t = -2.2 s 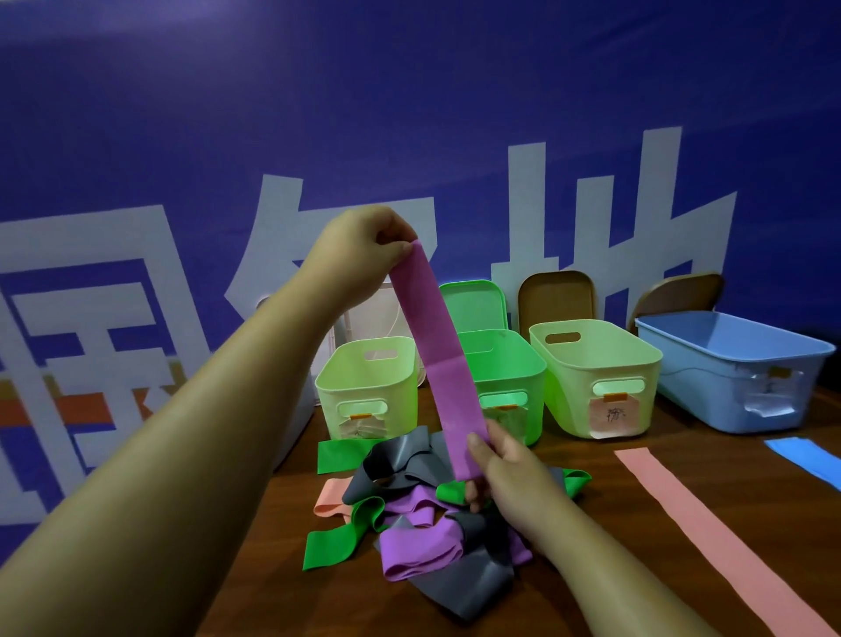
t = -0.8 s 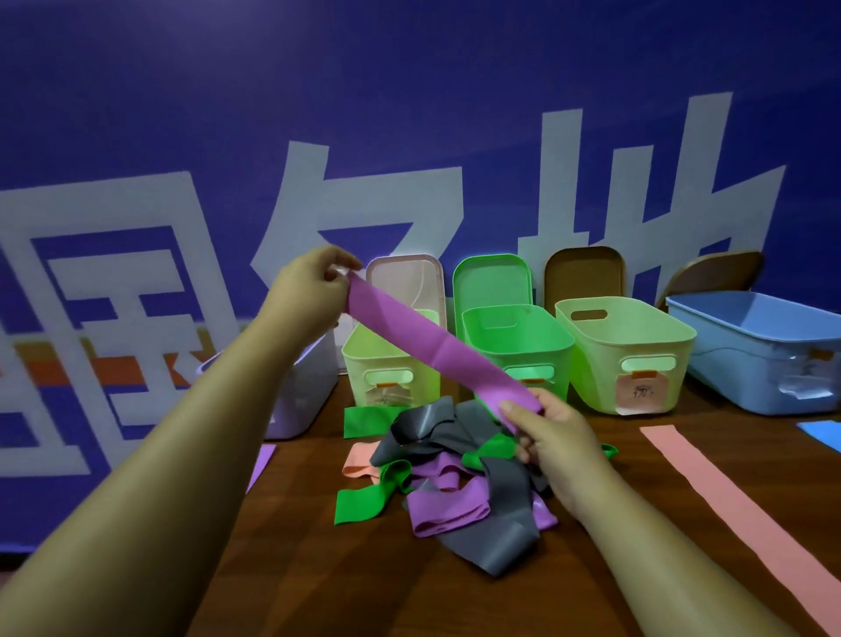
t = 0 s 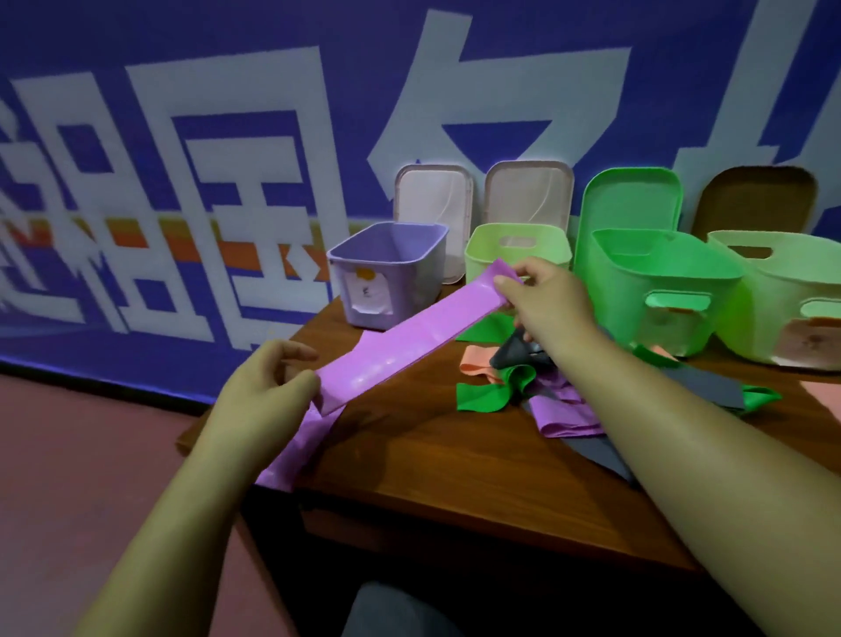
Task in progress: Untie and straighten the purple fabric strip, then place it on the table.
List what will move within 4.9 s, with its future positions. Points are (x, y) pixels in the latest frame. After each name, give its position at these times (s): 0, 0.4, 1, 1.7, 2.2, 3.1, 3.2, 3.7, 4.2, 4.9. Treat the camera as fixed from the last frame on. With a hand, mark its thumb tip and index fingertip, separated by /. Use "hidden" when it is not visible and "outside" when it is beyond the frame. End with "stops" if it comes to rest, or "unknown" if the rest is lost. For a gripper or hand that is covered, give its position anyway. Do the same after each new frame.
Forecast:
purple fabric strip: (414, 339) (335, 374) (322, 406) (323, 409) (326, 399) stops
purple fabric strip: (565, 415) (565, 415) (565, 415) (565, 415) (565, 415) (565, 415) (565, 415) (565, 415) (581, 423) (593, 372)
left hand: (310, 390)/(317, 363) (246, 450)/(281, 415) (243, 476)/(264, 460) (241, 485)/(265, 466) (233, 438)/(257, 430) (599, 387)/(626, 370) (600, 394)/(615, 370) (614, 420)/(621, 384) (610, 439)/(617, 393) (588, 336)/(608, 332)
right hand: (500, 275)/(499, 276) (393, 295)/(402, 297) (368, 324)/(379, 320) (370, 329)/(388, 321) (386, 342)/(381, 342) (650, 363)/(655, 372) (647, 355)/(653, 367) (627, 365)/(629, 378) (627, 382)/(628, 384) (636, 370)/(629, 376)

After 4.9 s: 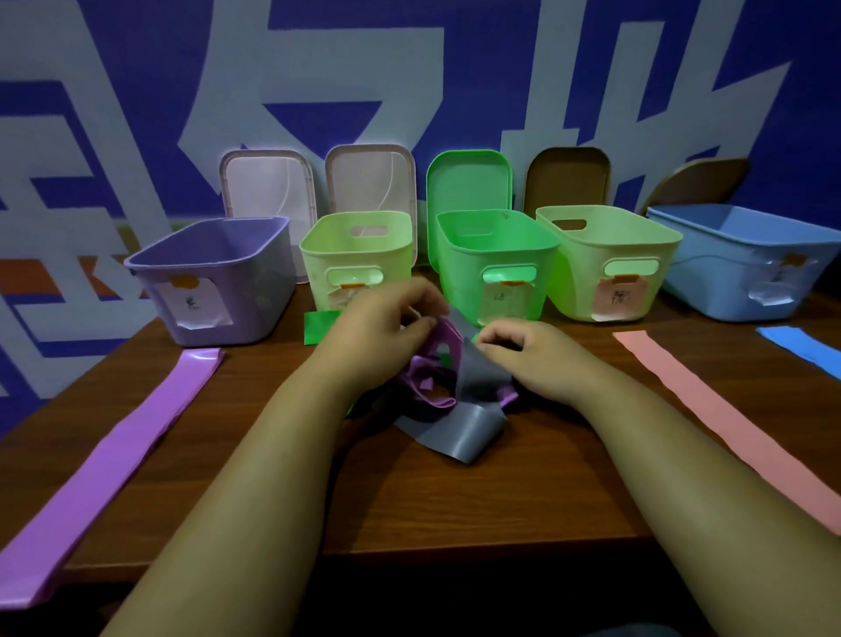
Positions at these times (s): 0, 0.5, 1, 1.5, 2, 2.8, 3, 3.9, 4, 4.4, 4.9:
purple fabric strip: (436, 357) (449, 323) (457, 343) (479, 377) (486, 357) (487, 329) (495, 332) (480, 313) (479, 316) (487, 349) (496, 344)
left hand: (427, 320)/(444, 313) (430, 305)/(445, 299) (442, 345)/(444, 329) (452, 348)/(454, 337) (467, 354)/(461, 345) (447, 334)/(441, 328) (457, 358)/(454, 349) (395, 308)/(383, 330) (401, 311)/(389, 334) (449, 325)/(471, 307) (480, 346)/(491, 336)
right hand: (480, 347)/(474, 354) (469, 331)/(461, 325) (474, 341)/(470, 350) (465, 342)/(468, 361) (495, 326)/(491, 337) (544, 312)/(544, 321) (523, 318)/(514, 292) (574, 286)/(567, 285) (565, 286)/(556, 280) (544, 283)/(526, 275) (548, 283)/(530, 277)

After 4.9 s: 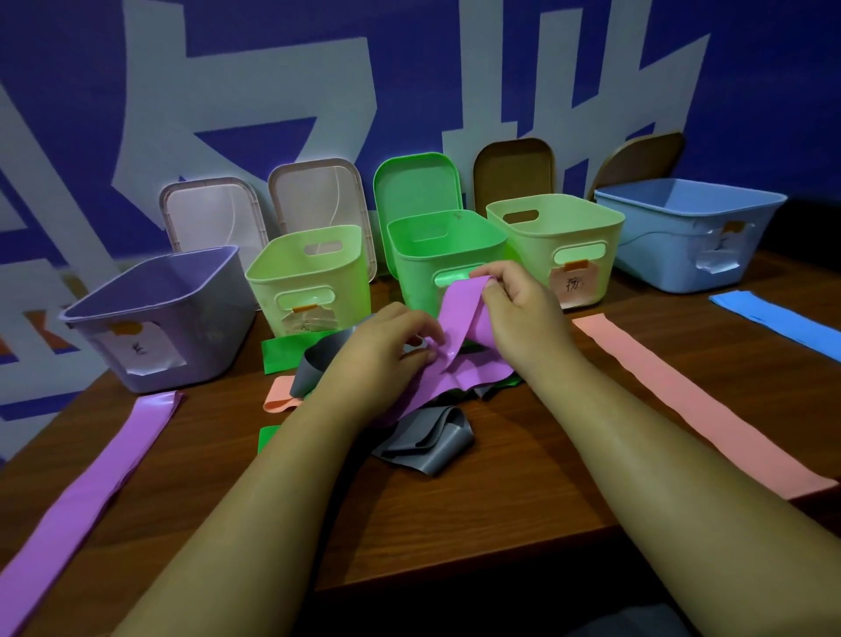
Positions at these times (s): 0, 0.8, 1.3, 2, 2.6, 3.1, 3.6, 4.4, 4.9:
purple fabric strip: (449, 348) (438, 243) (446, 201) (404, 214) (379, 270) (320, 387) (140, 440) (56, 523) (57, 534)
left hand: (435, 352)/(443, 341) (412, 133)/(417, 124) (403, 35)/(413, 34) (325, 69)/(330, 72) (237, 211)/(244, 185) (185, 502)/(193, 431) outside outside outside
right hand: (494, 280)/(476, 277) (455, 288)/(442, 285) (429, 333)/(432, 301) (438, 339)/(431, 320) (471, 298)/(468, 296) (408, 277)/(402, 284) (224, 296)/(243, 320) (149, 375)/(171, 384) (147, 383)/(176, 382)

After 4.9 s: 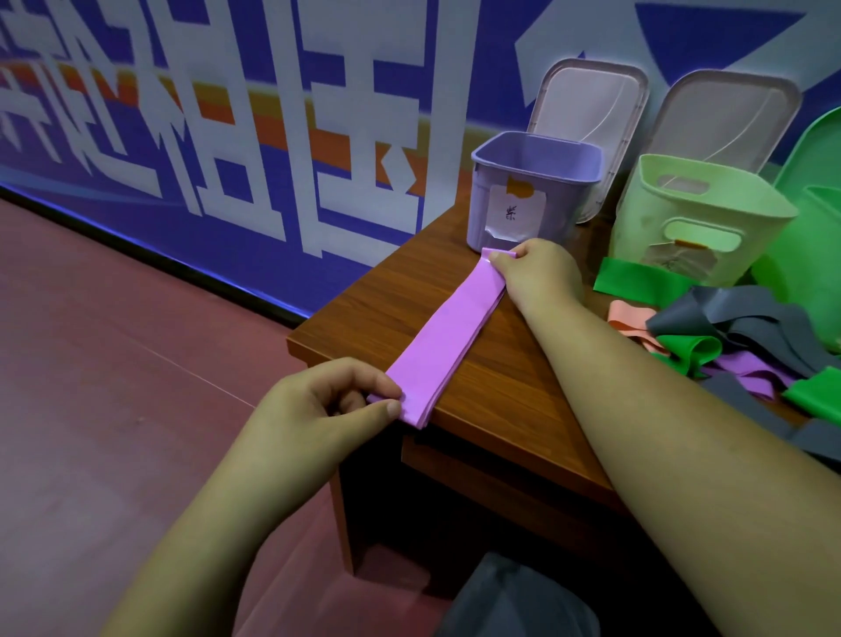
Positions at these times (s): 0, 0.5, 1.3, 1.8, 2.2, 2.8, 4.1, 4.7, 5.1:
purple fabric strip: (448, 336) (476, 322) stops
purple fabric strip: (750, 370) (750, 370) (750, 370) (756, 380) (825, 338) outside outside (835, 325) (803, 342)
left hand: (394, 406)/(396, 397) (473, 346)/(468, 358) (830, 339)/(835, 332) (805, 353)/(787, 345) outside/(830, 273) outside (839, 316)/outside (822, 304)/outside (831, 285)/outside
right hand: (500, 246)/(511, 257) (526, 260)/(517, 266) outside outside outside outside outside outside outside

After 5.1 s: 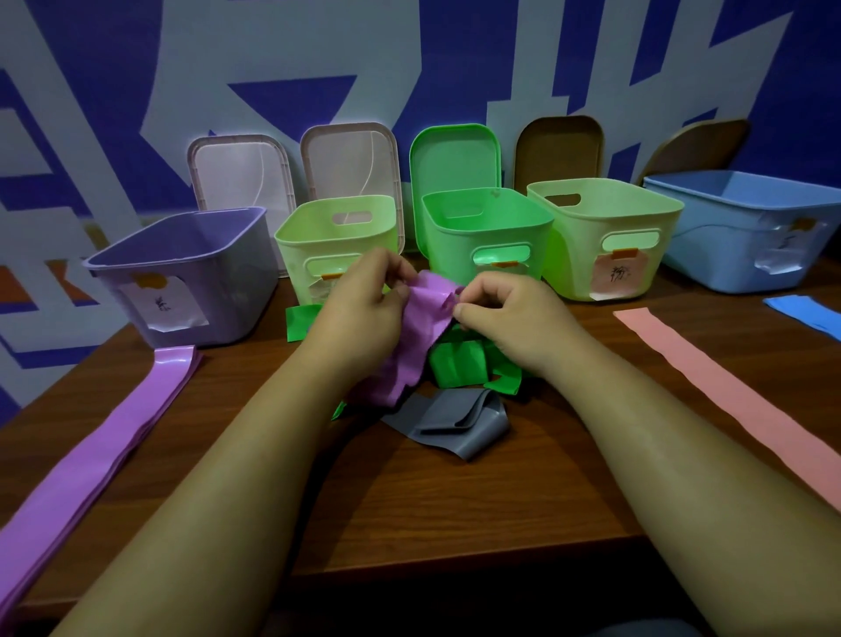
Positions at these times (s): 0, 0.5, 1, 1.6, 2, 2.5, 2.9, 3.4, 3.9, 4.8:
purple fabric strip: (418, 328) (427, 267) (447, 307) (451, 312) (459, 313) (454, 306) (470, 202) (463, 163) (421, 149) (237, 359)
left hand: (400, 282)/(413, 279) (328, 251)/(337, 232) (380, 302)/(385, 279) (421, 317)/(404, 292) (449, 307)/(459, 288) (447, 216)/(462, 206) (462, 65)/(470, 53) outside outside (49, 458)/(46, 422)
right hand: (456, 311)/(460, 317) (533, 277)/(535, 299) (566, 269)/(555, 269) (530, 252)/(519, 247) (525, 259)/(511, 255) (519, 248)/(515, 255) (493, 244)/(469, 262) (444, 317)/(435, 305) (458, 298)/(454, 296) (368, 258)/(360, 256)

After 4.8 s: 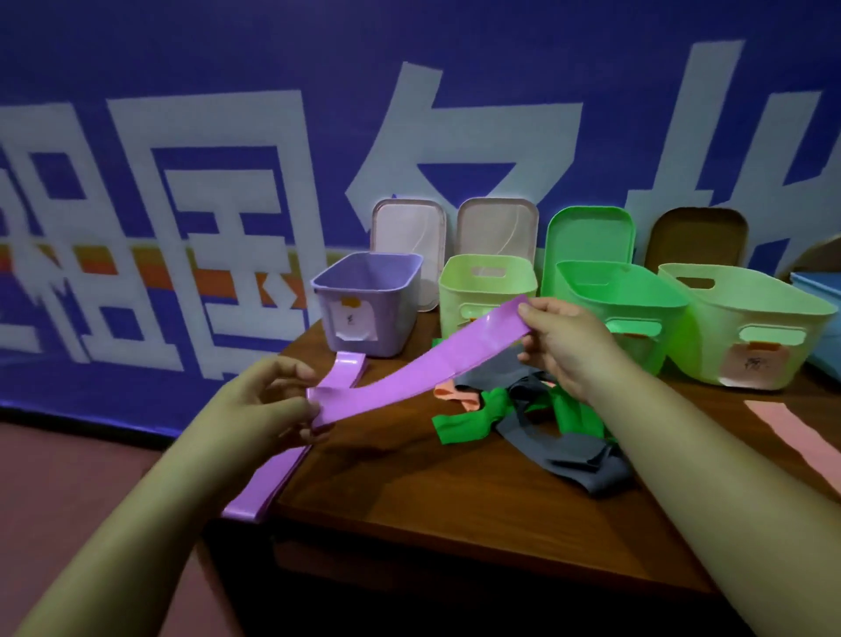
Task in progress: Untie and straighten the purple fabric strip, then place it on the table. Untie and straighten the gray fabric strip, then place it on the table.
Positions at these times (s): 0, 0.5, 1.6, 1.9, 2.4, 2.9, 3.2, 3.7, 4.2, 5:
purple fabric strip: (423, 373) (301, 404) (294, 434) (296, 435) (296, 426) stops
pink fabric strip: hidden hidden hidden hidden hidden hidden hidden hidden (567, 388) (552, 334)
left hand: (312, 413)/(314, 389) (212, 482)/(219, 474) (213, 495)/(222, 489) (219, 500)/(225, 492) (243, 456)/(241, 467) (510, 345)/(507, 365) (556, 359)/(561, 358) (550, 389)/(556, 385) (563, 405)/(560, 386) (549, 309)/(550, 311)
right hand: (518, 314)/(512, 312) (372, 318)/(378, 320) (339, 351)/(350, 350) (339, 353)/(352, 351) (349, 349)/(361, 342) (552, 323)/(555, 339) (611, 347)/(611, 359) (592, 385)/(588, 377) (615, 397)/(605, 381) (594, 385)/(597, 381)

